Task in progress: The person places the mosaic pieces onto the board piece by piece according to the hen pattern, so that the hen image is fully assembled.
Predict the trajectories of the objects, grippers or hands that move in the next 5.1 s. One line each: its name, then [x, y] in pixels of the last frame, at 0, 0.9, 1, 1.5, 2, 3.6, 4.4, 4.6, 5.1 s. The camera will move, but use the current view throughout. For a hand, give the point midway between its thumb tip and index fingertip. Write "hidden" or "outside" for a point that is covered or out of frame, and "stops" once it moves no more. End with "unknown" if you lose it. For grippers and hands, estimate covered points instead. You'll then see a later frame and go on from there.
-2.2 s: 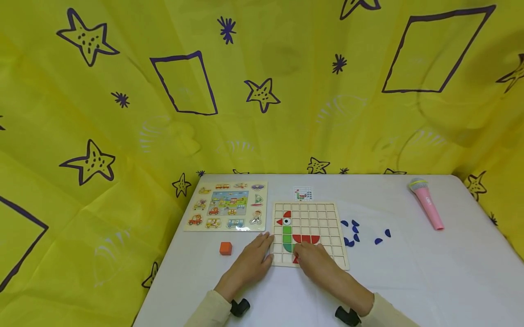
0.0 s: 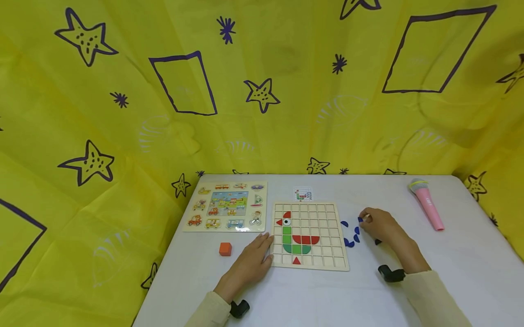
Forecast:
blue semicircle mosaic piece: [360, 219] [344, 220] [336, 222] [318, 229] [317, 229] stops
right hand: [366, 223] [347, 225] [339, 226] [320, 233] [319, 234] [317, 233] [319, 232] [319, 232] [323, 226]

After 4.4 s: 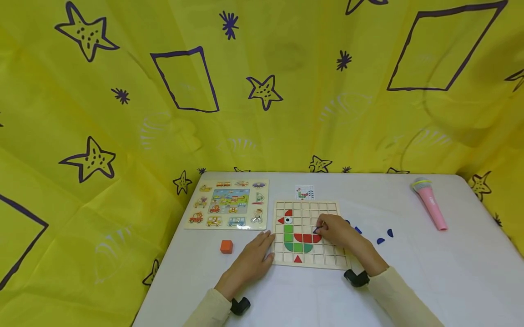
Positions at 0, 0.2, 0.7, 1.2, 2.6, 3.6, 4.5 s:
blue semicircle mosaic piece: [347, 222] [347, 222] [347, 222] [347, 222] [352, 220] [325, 220] [324, 222]
right hand: [321, 231] [321, 230] [325, 225] [354, 221] [355, 224] [329, 224] [335, 220]

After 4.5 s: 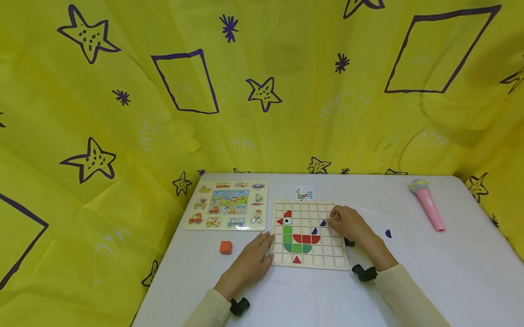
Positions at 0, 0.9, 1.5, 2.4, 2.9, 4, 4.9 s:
blue semicircle mosaic piece: [388, 233] [388, 233] [389, 229] [391, 230] [382, 228] [326, 230] [324, 231]
right hand: [334, 220] [390, 225] [394, 232] [395, 233] [385, 232] [328, 233] [329, 232]

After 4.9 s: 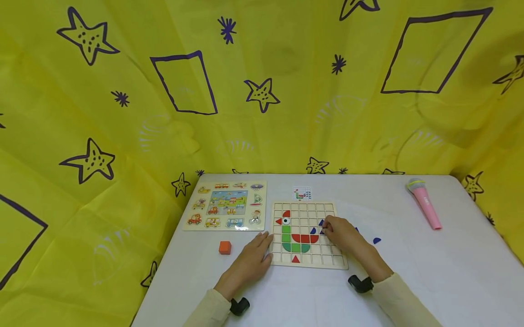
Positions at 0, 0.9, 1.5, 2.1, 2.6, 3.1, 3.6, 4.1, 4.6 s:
blue semicircle mosaic piece: [377, 240] [377, 240] [377, 239] [379, 241] [379, 241] [355, 238] [327, 238] stops
right hand: [327, 231] [365, 225] [381, 240] [382, 244] [381, 244] [356, 243] [329, 242] [327, 241] [332, 236]

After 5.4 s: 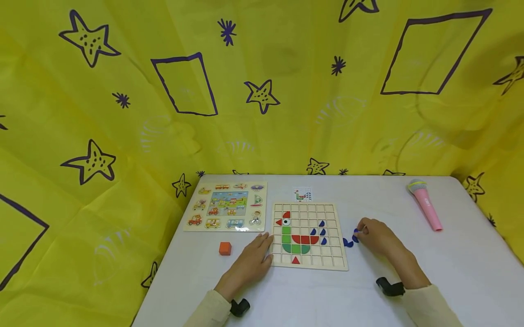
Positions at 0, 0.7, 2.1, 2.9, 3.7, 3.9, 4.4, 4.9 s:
blue semicircle mosaic piece: [356, 231] [352, 227] [331, 222] stops
blue semicircle mosaic piece: [355, 239] [355, 239] hidden hidden [356, 235] [357, 233] [357, 234] [342, 228]
right hand: [361, 234] [358, 231] [336, 226] [341, 227] [363, 238] [363, 237] [363, 238] [347, 234]

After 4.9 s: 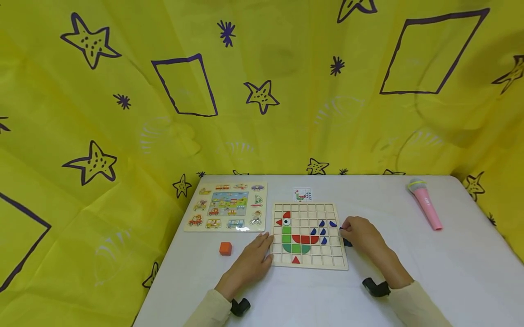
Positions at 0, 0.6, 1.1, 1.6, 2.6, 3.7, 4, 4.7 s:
blue semicircle mosaic piece: [342, 228] [332, 230] stops
blue semicircle mosaic piece: [350, 244] [350, 244] [350, 244] [350, 244] [357, 244] [332, 239] stops
right hand: [347, 234] [336, 235] [339, 236] [351, 235] [362, 249] [337, 244] stops

